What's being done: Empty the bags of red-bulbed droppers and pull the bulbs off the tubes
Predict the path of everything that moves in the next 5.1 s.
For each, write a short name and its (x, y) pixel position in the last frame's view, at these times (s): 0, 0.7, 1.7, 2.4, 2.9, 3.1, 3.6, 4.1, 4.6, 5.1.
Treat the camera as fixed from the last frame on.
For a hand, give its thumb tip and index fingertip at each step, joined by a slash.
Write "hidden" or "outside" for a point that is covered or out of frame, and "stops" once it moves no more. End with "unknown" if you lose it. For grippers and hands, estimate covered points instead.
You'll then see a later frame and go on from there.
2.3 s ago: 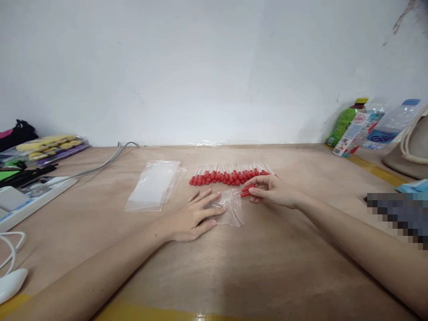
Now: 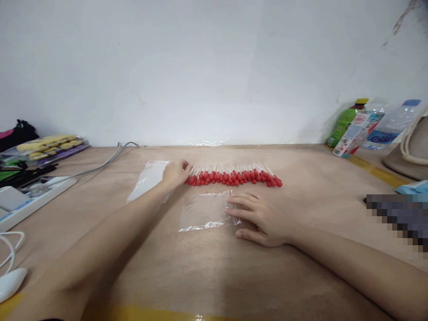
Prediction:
clear plastic zip bag: (209, 211) (211, 215) (155, 186) (150, 187) stops
red dropper bulb: hidden (185, 179) (185, 179) (184, 164) (220, 191) (221, 191) (224, 197) stops
clear dropper tube: hidden (191, 170) (191, 170) (192, 153) (231, 191) (231, 192) (228, 198) stops
left hand: (194, 167)/(192, 170) (213, 202)/(211, 195) (174, 177)/(173, 172) (184, 170)/(182, 170) (218, 193)/(217, 191) (218, 193)/(217, 191) (229, 203)/(228, 201) (227, 200)/(228, 203) (225, 201)/(227, 205) (226, 202)/(230, 196)
right hand: (239, 237)/(226, 213) (241, 234)/(227, 215) (242, 223)/(234, 216) (243, 211)/(237, 195) (235, 203)/(229, 189) (233, 198)/(227, 192) (230, 202)/(226, 204) (231, 202)/(229, 207) (234, 204)/(227, 204) (234, 203)/(225, 194)

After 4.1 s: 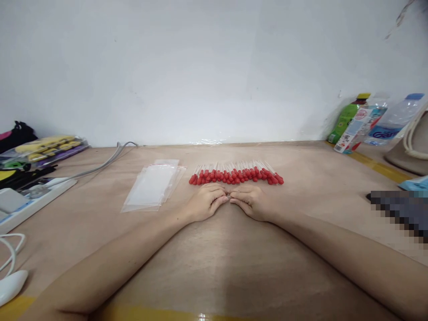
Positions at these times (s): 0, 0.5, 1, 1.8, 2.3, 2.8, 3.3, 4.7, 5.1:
red dropper bulb: (226, 194) (226, 195) (224, 197) (222, 202) (210, 187) (182, 173) hidden (187, 180) (187, 180)
clear dropper tube: (230, 196) (230, 198) (230, 197) (230, 200) (239, 186) (226, 185) (219, 193) (221, 189) hidden
red dropper bulb: hidden hidden hidden hidden hidden hidden (191, 176) (225, 195) (226, 195)
left hand: (228, 198)/(229, 201) (226, 199)/(228, 203) (227, 201)/(231, 194) (225, 202)/(228, 201) (210, 185)/(213, 182) (185, 175)/(181, 169) (201, 173)/(197, 173) (222, 197)/(218, 196) (230, 200)/(232, 190)
right hand: (232, 200)/(230, 205) (235, 202)/(228, 202) (235, 201)/(226, 193) (238, 203)/(229, 197) (252, 192)/(242, 182) (227, 190)/(226, 193) (216, 202)/(223, 200) (239, 201)/(231, 187) (238, 200)/(227, 191)

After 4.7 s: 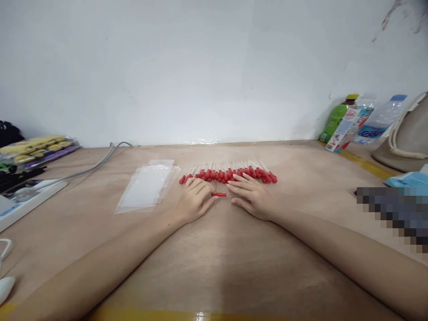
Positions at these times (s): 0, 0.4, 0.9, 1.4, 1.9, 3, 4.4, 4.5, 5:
red dropper bulb: (219, 194) (221, 195) (223, 194) (223, 197) (221, 201) (220, 205) (179, 176) stops
clear dropper tube: (230, 195) (228, 196) (227, 196) (227, 198) (227, 200) (227, 202) (219, 194) (218, 194) (215, 195)
left hand: (217, 197)/(213, 196) (225, 200)/(226, 190) (225, 198)/(227, 194) (224, 201)/(225, 201) (222, 201)/(224, 202) (221, 202)/(220, 205) (184, 172)/(182, 172) (188, 174)/(183, 176) (185, 174)/(182, 177)
right hand: (233, 200)/(226, 187) (232, 199)/(222, 191) (230, 200)/(221, 192) (232, 202)/(226, 199) (235, 203)/(226, 200) (238, 204)/(227, 201) (215, 208)/(216, 196) (215, 209)/(216, 197) (215, 206)/(215, 191)

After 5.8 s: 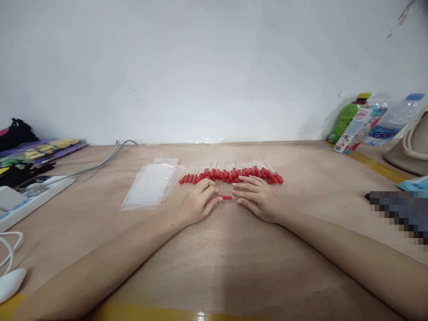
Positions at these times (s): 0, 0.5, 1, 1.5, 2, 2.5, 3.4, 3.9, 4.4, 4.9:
red dropper bulb: (226, 197) (227, 197) (229, 196) (229, 200) (220, 200) (178, 164) (182, 176) (184, 177) (188, 177) (188, 177)
clear dropper tube: (235, 198) (233, 198) (233, 199) (234, 202) (240, 197) (231, 187) (223, 195) stops
red dropper bulb: hidden hidden hidden hidden hidden hidden hidden (188, 175) (223, 193) (225, 199)
clear dropper tube: hidden hidden hidden hidden hidden hidden hidden (195, 168) (235, 189) (236, 199)
left hand: (220, 197)/(219, 195) (232, 201)/(231, 198) (230, 200)/(231, 199) (229, 202)/(229, 203) (222, 200)/(225, 201) (182, 166)/(185, 162) (191, 175)/(187, 177) (189, 173)/(186, 177) (215, 191)/(215, 192) (230, 205)/(231, 191)
right hand: (239, 201)/(232, 194) (237, 202)/(229, 193) (237, 202)/(227, 198) (240, 205)/(230, 202) (249, 201)/(237, 197) (240, 194)/(233, 190) (219, 208)/(220, 190) (237, 204)/(235, 196) (239, 200)/(236, 178) (237, 203)/(233, 198)

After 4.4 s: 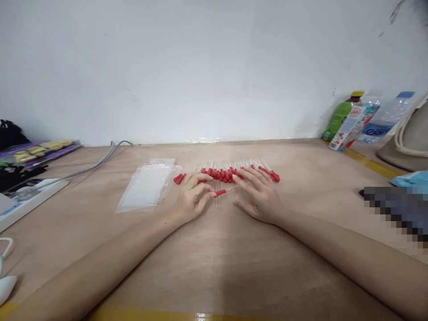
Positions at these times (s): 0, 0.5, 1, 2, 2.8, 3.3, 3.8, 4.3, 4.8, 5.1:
red dropper bulb: (220, 193) (222, 198) (225, 200) (209, 191) (184, 175) stops
clear dropper tube: (231, 188) (232, 198) (230, 200) (237, 193) (227, 184) (223, 192) stops
red dropper bulb: hidden hidden hidden hidden hidden (195, 176) (189, 179) (218, 193) (222, 196) (221, 195)
clear dropper tube: hidden hidden hidden hidden hidden hidden (198, 170) (230, 195) stops
left hand: (212, 191)/(212, 192) (227, 205)/(228, 191) (228, 202)/(229, 201) (210, 189)/(213, 190) (192, 173)/(190, 173) (203, 172)/(199, 175) (196, 179)/(195, 179) (211, 197)/(215, 189) (223, 199)/(226, 195) (222, 198)/(226, 194)
right hand: (237, 199)/(233, 178) (234, 202)/(230, 198) (234, 203)/(225, 200) (244, 198)/(237, 195) (232, 189)/(230, 192) (220, 202)/(221, 194) (233, 191)/(232, 174) (233, 197)/(231, 196) (231, 200)/(225, 192) (231, 200)/(220, 194)

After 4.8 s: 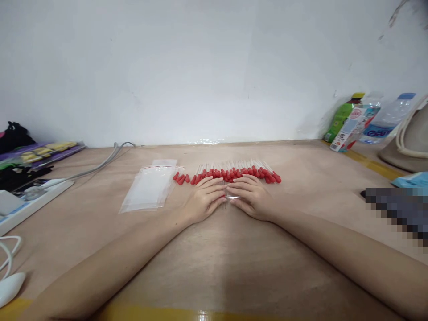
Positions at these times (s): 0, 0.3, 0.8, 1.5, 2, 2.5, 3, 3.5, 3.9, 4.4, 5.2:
red dropper bulb: (223, 196) (223, 195) (222, 197) (192, 179) (172, 169) hidden hidden hidden hidden hidden hidden
clear dropper tube: (231, 197) (229, 196) (229, 198) (233, 185) (230, 187) (228, 195) (229, 199) (229, 199) hidden hidden hidden
red dropper bulb: hidden hidden hidden hidden hidden hidden (186, 159) (217, 190) (222, 194) (225, 195) (224, 198)
clear dropper tube: hidden hidden hidden hidden hidden hidden (194, 150) (226, 191) (227, 194) (229, 197) (230, 198)
left hand: (225, 199)/(228, 195) (224, 199)/(228, 195) (222, 200)/(226, 198) (195, 175)/(198, 171) (178, 171)/(174, 168) (194, 171)/(189, 174) (192, 160)/(189, 162) (220, 193)/(218, 193) (224, 195)/(226, 191) (225, 198)/(228, 196) (223, 200)/(226, 200)
right hand: (233, 200)/(227, 192) (232, 200)/(222, 194) (238, 201)/(226, 198) (243, 191)/(234, 185) (233, 193)/(230, 194) (225, 208)/(221, 190) (229, 195)/(227, 186) (231, 196)/(227, 184) (231, 196)/(226, 191) (231, 199)/(225, 198) (238, 200)/(227, 197)

